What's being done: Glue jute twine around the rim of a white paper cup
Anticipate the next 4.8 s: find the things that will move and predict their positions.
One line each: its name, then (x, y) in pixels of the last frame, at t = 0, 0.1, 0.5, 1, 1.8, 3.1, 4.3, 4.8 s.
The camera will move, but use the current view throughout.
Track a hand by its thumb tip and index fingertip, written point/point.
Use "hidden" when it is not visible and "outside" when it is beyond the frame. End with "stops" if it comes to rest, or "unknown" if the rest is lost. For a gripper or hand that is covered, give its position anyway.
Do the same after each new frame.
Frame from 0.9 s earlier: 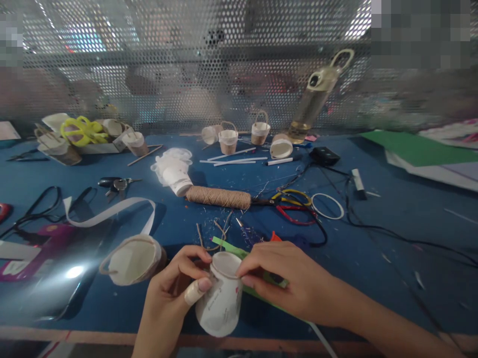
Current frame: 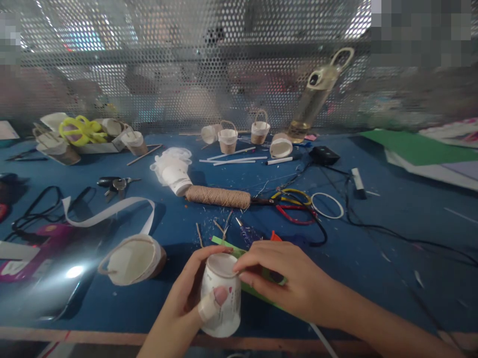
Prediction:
white printed paper cup: (221, 295) (221, 296) (220, 291) (212, 292) (214, 288) (210, 277) (207, 273) (208, 273)
blue hot glue gun: (255, 236) (255, 236) (255, 236) (255, 236) (341, 223) (310, 281) (302, 299) (301, 294)
jute twine strand: (228, 277) (227, 278) (228, 277) (242, 268) (239, 258) (232, 257) (225, 265) (224, 266)
left hand: (226, 282)/(224, 253) (225, 281)/(224, 252) (236, 296)/(219, 241) (216, 287)/(211, 246) (213, 276)/(210, 243) (218, 276)/(199, 244) (219, 273)/(203, 245) (216, 275)/(199, 245)
right hand: (241, 275)/(234, 279) (240, 275)/(235, 279) (240, 275)/(237, 277) (297, 254)/(266, 243) (312, 229)/(312, 232) (285, 268)/(303, 279) (286, 258)/(304, 285) (286, 256)/(304, 279)

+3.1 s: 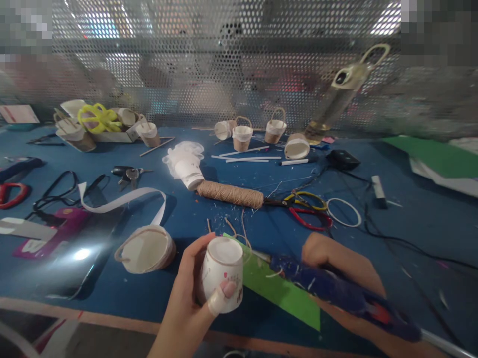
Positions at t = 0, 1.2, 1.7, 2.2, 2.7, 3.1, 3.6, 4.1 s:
white printed paper cup: (223, 274) (220, 270) (220, 270) (221, 270) (223, 281) (243, 306) (255, 309) (249, 307)
blue hot glue gun: (336, 291) (324, 308) (323, 303) (324, 301) (327, 278) (323, 278) (321, 281) (325, 269)
jute twine strand: (246, 257) (238, 264) (236, 265) (237, 265) (248, 264) (279, 305) (295, 328) (287, 318)
left hand: (231, 275)/(211, 239) (231, 271)/(216, 241) (229, 273)/(211, 241) (229, 272)/(213, 239) (228, 278)/(216, 240) (245, 316)/(248, 254) (262, 333)/(261, 263) (258, 325)/(255, 261)
right hand: (301, 273)/(322, 287) (302, 262)/(322, 293) (301, 260)/(322, 287) (307, 264)/(323, 285) (301, 262)/(308, 262) (306, 255)/(304, 262) (304, 256)/(302, 264) (302, 254)/(307, 256)

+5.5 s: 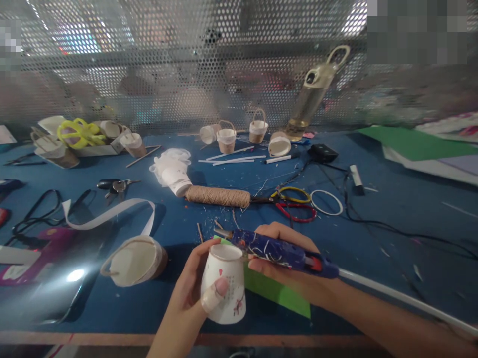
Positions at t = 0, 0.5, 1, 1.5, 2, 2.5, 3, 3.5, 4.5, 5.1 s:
white printed paper cup: (224, 283) (223, 282) (219, 277) (222, 277) (219, 278) (222, 277) (222, 277) (229, 278) (221, 277) (213, 277)
blue hot glue gun: (282, 253) (276, 249) (275, 248) (276, 247) (279, 244) (277, 248) (279, 251) (284, 262) (303, 258) (291, 266)
jute twine strand: (245, 259) (244, 257) (243, 263) (248, 267) (245, 260) (247, 263) (247, 264) (247, 267) (234, 246) (224, 245)
left hand: (225, 271)/(218, 243) (227, 273)/(216, 245) (235, 280)/(210, 245) (237, 287)/(210, 250) (233, 282)/(209, 247) (237, 283)/(213, 249) (236, 282)/(214, 250) (238, 285)/(215, 249) (216, 264)/(205, 238) (202, 265)/(198, 236)
right hand: (250, 263)/(263, 259) (245, 266)/(264, 259) (244, 265)/(253, 253) (242, 267)/(256, 252) (244, 266)/(256, 251) (244, 275)/(257, 256) (248, 262)/(261, 260) (252, 267)/(267, 271) (266, 259)/(280, 266) (267, 263)/(284, 271)

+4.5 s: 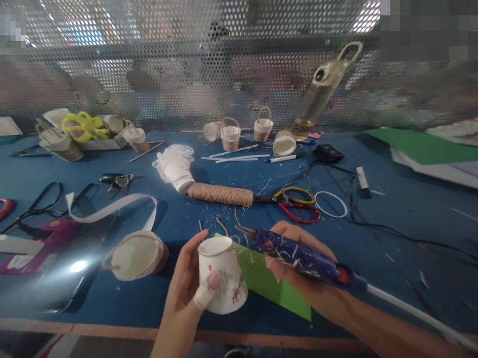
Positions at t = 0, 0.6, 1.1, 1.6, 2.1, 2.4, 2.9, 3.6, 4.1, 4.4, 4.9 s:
white printed paper cup: (222, 274) (214, 274) (214, 272) (214, 271) (211, 271) (211, 270) (210, 272) (233, 288) stops
blue hot glue gun: (306, 260) (293, 267) (297, 278) (300, 285) (299, 284) (300, 282) (303, 264) (300, 264) (306, 279) (302, 277) (290, 270)
jute twine strand: (235, 245) (226, 243) (224, 249) (224, 249) (222, 250) (223, 249) (224, 249) (254, 264) (252, 265) stops
left hand: (217, 262)/(206, 235) (203, 262)/(200, 233) (205, 261)/(201, 235) (214, 265)/(202, 233) (203, 263)/(200, 240) (210, 265)/(202, 240) (204, 263)/(201, 241) (232, 286)/(227, 249) (233, 280)/(230, 250) stops
right hand: (268, 258)/(282, 266) (269, 263)/(286, 271) (270, 275)/(292, 276) (274, 271)/(296, 276) (277, 271)/(299, 275) (277, 274)/(299, 274) (277, 257)/(297, 264) (261, 268)/(277, 259) (280, 287)/(282, 273) (268, 282)/(279, 273) (261, 274)/(271, 268)

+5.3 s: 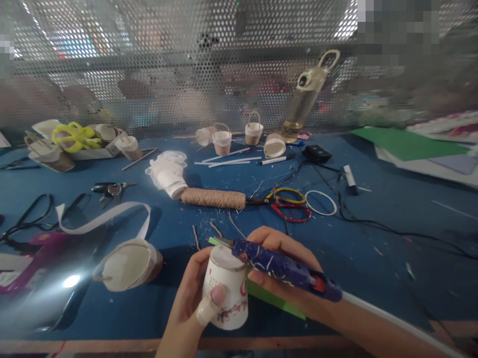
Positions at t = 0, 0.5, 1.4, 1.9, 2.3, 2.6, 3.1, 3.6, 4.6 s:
white printed paper cup: (226, 287) (227, 288) (208, 278) (204, 277) (205, 273) (207, 271) (204, 273) (204, 275) (214, 280)
blue hot glue gun: (283, 266) (282, 268) (290, 270) (286, 269) (291, 276) (292, 279) (293, 276) (294, 275) (289, 264)
jute twine strand: (245, 266) (247, 271) (221, 249) (216, 248) (218, 249) (219, 251) (217, 252) (218, 253) (234, 256)
left hand: (224, 278)/(221, 251) (240, 290)/(224, 256) (191, 264)/(206, 243) (184, 264)/(199, 242) (197, 267)/(197, 242) (203, 269)/(196, 243) (195, 271)/(191, 247) (192, 271)/(194, 247) (200, 272)/(206, 248)
right hand: (248, 277)/(263, 269) (250, 279)/(264, 273) (261, 269)/(280, 275) (261, 268)/(282, 273) (267, 274)/(287, 273) (269, 277)/(288, 274) (270, 273)/(293, 271) (270, 272)/(292, 270) (248, 279)/(265, 263)

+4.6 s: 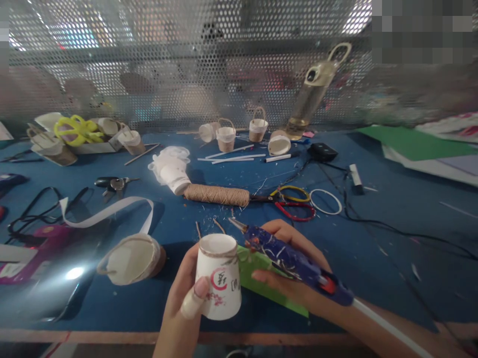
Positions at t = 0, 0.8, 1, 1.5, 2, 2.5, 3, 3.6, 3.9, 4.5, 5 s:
white printed paper cup: (219, 276) (224, 276) (224, 275) (222, 275) (225, 279) (226, 282) (229, 283) (232, 279) (234, 276) stops
blue hot glue gun: (295, 263) (295, 249) (299, 248) (305, 248) (302, 247) (292, 247) (291, 246) (290, 246) (296, 249) (289, 264) (287, 262)
jute twine strand: (239, 253) (248, 254) (250, 255) (252, 255) (253, 256) (251, 256) (252, 257) (252, 254) (257, 257) (253, 263) (251, 263)
left hand: (205, 268)/(210, 244) (215, 269)/(215, 245) (212, 266)/(213, 245) (212, 265)/(215, 245) (215, 267)/(218, 247) (218, 272)/(221, 247) (223, 279)/(224, 247) (234, 275)/(231, 246) (243, 275)/(231, 246) (248, 277)/(234, 246) (250, 277)/(235, 247)
right hand: (253, 276)/(271, 260) (255, 260)/(264, 250) (255, 263)/(266, 253) (258, 258)/(271, 251) (258, 255)/(269, 250) (253, 257)/(264, 252) (252, 262)/(265, 252) (255, 256)/(265, 251) (260, 254)/(277, 253) (258, 269)/(272, 269) (256, 268)/(270, 267)

